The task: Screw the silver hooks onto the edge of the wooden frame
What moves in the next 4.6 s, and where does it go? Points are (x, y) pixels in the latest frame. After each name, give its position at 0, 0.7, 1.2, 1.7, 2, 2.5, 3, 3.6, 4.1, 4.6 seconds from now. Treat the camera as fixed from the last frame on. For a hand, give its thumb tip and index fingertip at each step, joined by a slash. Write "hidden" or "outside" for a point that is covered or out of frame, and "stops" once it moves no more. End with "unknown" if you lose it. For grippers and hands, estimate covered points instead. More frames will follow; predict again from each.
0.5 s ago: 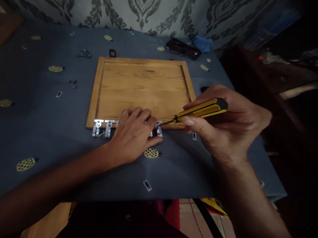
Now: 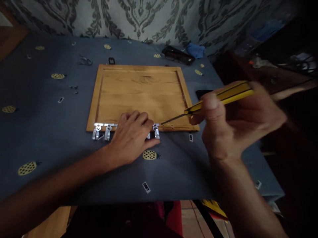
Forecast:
yellow and black screwdriver: (206, 104) (185, 110) (179, 110) (179, 109) (188, 111) (197, 106) (192, 102) (195, 103) (195, 101) (190, 98)
left hand: (157, 139)/(150, 128) (157, 138)/(150, 127) (145, 131)/(144, 116) (119, 129)/(120, 109) (215, 98)/(213, 67) (201, 110)/(209, 116) (196, 106)/(196, 112) (201, 106)/(200, 110) (202, 104)/(200, 108) (189, 98)/(191, 110)
right hand: (203, 93)/(202, 106) (170, 109)/(183, 121) (163, 111)/(180, 119) (163, 108)/(183, 116) (166, 112)/(181, 117) (174, 111)/(181, 117) (158, 136)/(161, 133) (156, 134)/(160, 144) (156, 136)/(156, 142) (155, 134)/(155, 141)

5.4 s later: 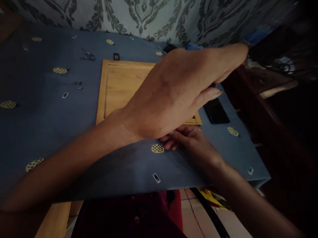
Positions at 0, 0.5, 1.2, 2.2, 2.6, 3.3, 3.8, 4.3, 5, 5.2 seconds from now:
yellow and black screwdriver: (211, 87) (208, 89) (208, 89) hidden hidden (181, 123) hidden hidden (153, 105) (124, 99)
left hand: (217, 88)/(213, 93) (204, 91)/(210, 97) (206, 93)/(209, 101) (262, 89)/(258, 116) (256, 88)/(249, 112) (253, 95)/(255, 110) (248, 72)/(228, 97) (276, 83)/(256, 106) (173, 110)/(166, 108) (158, 135)/(152, 121)

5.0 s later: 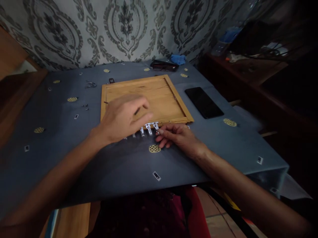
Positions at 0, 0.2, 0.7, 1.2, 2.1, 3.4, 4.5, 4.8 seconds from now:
yellow and black screwdriver: (135, 112) (117, 111) (122, 112) (122, 112) (126, 114) (182, 123) (183, 113) (177, 113)
left hand: (152, 113)/(148, 112) (152, 136)/(145, 125) (158, 136)/(147, 126) (158, 135)/(148, 127) (158, 133)/(151, 125) stops
right hand: (154, 131)/(158, 137) (155, 131)/(158, 137) (155, 131)/(158, 137) (155, 130)/(157, 137) (126, 105)/(141, 111) (179, 129)/(175, 117) (184, 111)/(196, 105) (179, 110)/(188, 105)

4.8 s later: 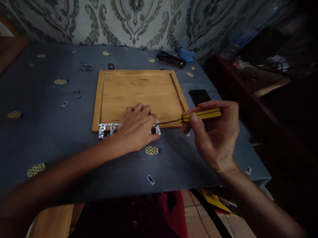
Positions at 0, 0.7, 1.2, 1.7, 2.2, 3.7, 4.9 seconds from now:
yellow and black screwdriver: (190, 118) (186, 114) (184, 113) (184, 113) (179, 112) stops
right hand: (189, 114)/(201, 110) (181, 111)/(190, 106) (177, 110)/(189, 104) (183, 109)/(199, 105) (176, 111)/(186, 103) (175, 106)/(183, 103) (172, 109)/(180, 106)

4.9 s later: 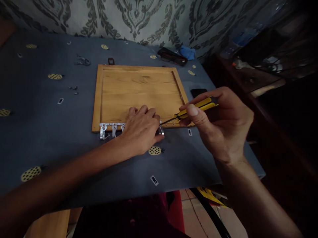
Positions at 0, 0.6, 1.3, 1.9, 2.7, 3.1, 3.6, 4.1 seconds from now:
yellow and black screwdriver: (189, 112) (187, 113) (211, 113) (193, 113) (191, 114) (189, 111) (214, 107) (200, 113)
right hand: (182, 109)/(189, 106) (178, 110)/(179, 112) (219, 106)/(205, 106) (193, 106)/(190, 108) (180, 117)/(181, 114) (175, 108)/(179, 114) (214, 99)/(202, 106) (199, 106)/(193, 110)

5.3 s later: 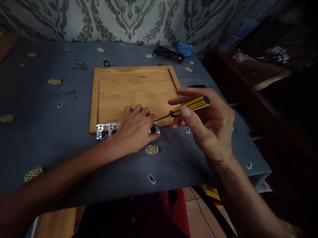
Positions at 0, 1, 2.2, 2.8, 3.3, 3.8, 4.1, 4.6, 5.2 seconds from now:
yellow and black screwdriver: (183, 110) (177, 107) (177, 106) (175, 107) (214, 94) (184, 109) (181, 108) (178, 107) (188, 112)
right hand: (175, 109)/(175, 93) (165, 105)/(170, 107) (168, 104)/(170, 106) (159, 109)/(171, 111) (205, 87)/(203, 99) (175, 105)/(181, 108) (172, 107)/(179, 107) (167, 108)/(171, 109) (181, 109)/(180, 108)

